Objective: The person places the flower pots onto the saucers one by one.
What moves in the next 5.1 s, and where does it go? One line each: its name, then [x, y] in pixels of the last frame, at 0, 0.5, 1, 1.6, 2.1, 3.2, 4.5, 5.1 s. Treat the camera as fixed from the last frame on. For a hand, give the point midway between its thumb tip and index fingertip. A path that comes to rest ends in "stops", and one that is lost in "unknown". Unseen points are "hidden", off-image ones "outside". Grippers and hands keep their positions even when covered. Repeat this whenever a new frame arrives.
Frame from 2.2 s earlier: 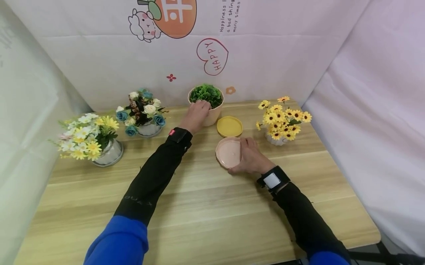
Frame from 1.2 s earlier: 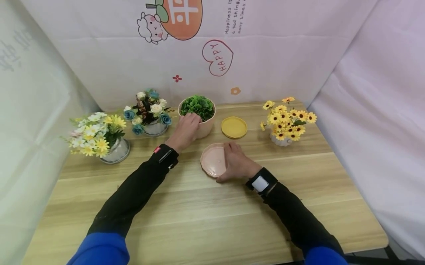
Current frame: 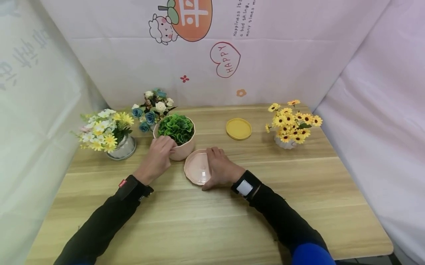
pink pot with green plant: [176, 135] [171, 136] [186, 147] [193, 153] [193, 153] [195, 145] [198, 120] [198, 111]
pink saucer: [199, 167] [191, 169] [194, 176] [193, 181] [193, 181] [196, 171] [198, 144] [197, 135]
left hand: [178, 150] [170, 153] [177, 164] [187, 170] [182, 153] [192, 141] [192, 116] [192, 107]
right hand: [208, 171] [200, 169] [207, 154] [204, 154] [206, 152] [207, 142] [208, 118] [208, 109]

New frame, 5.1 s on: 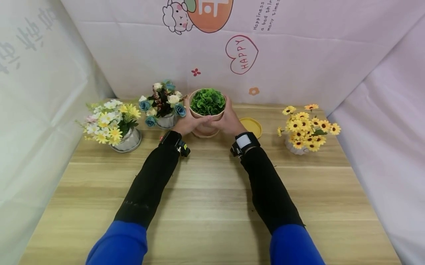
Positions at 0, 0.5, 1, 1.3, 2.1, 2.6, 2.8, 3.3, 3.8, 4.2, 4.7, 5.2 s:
yellow saucer: [251, 128] [251, 128] [251, 128] [251, 128] [251, 128] [251, 128] [250, 128] [250, 128] [250, 129] [246, 132] [243, 137] [236, 144]
left hand: [202, 104] [203, 101] [202, 114] [209, 132] [248, 127] [252, 127] [252, 127] [252, 127] [251, 128] [247, 131] [244, 136] [237, 144]
right hand: [218, 107] [217, 104] [228, 122] [253, 147] [308, 141] [310, 136] [307, 136] stops

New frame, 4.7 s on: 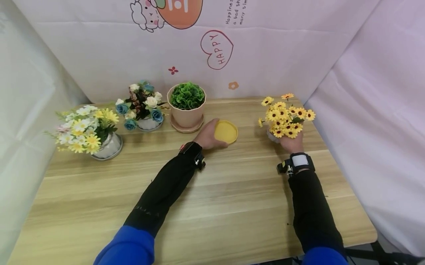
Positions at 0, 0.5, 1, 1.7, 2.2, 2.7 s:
yellow saucer: [226, 132] [220, 140] [215, 149] [208, 161] [204, 169] [203, 169]
white pot of yellow daisies: [284, 121] [284, 121] [284, 121] [285, 121] [279, 126] [267, 136]
left hand: [227, 131] [221, 140] [216, 149] [209, 161] [207, 167] [206, 168]
right hand: [286, 125] [286, 126] [286, 125] [285, 125] [281, 134] [269, 139]

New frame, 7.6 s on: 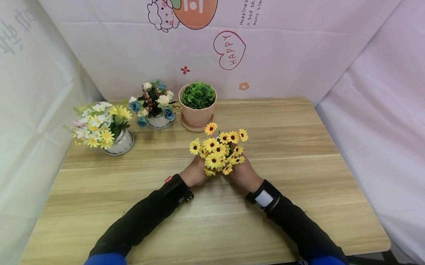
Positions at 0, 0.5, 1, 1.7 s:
white pot of yellow daisies: [219, 152] [226, 142] [230, 131] hidden
right hand: [225, 157] [226, 149] [235, 140] unknown

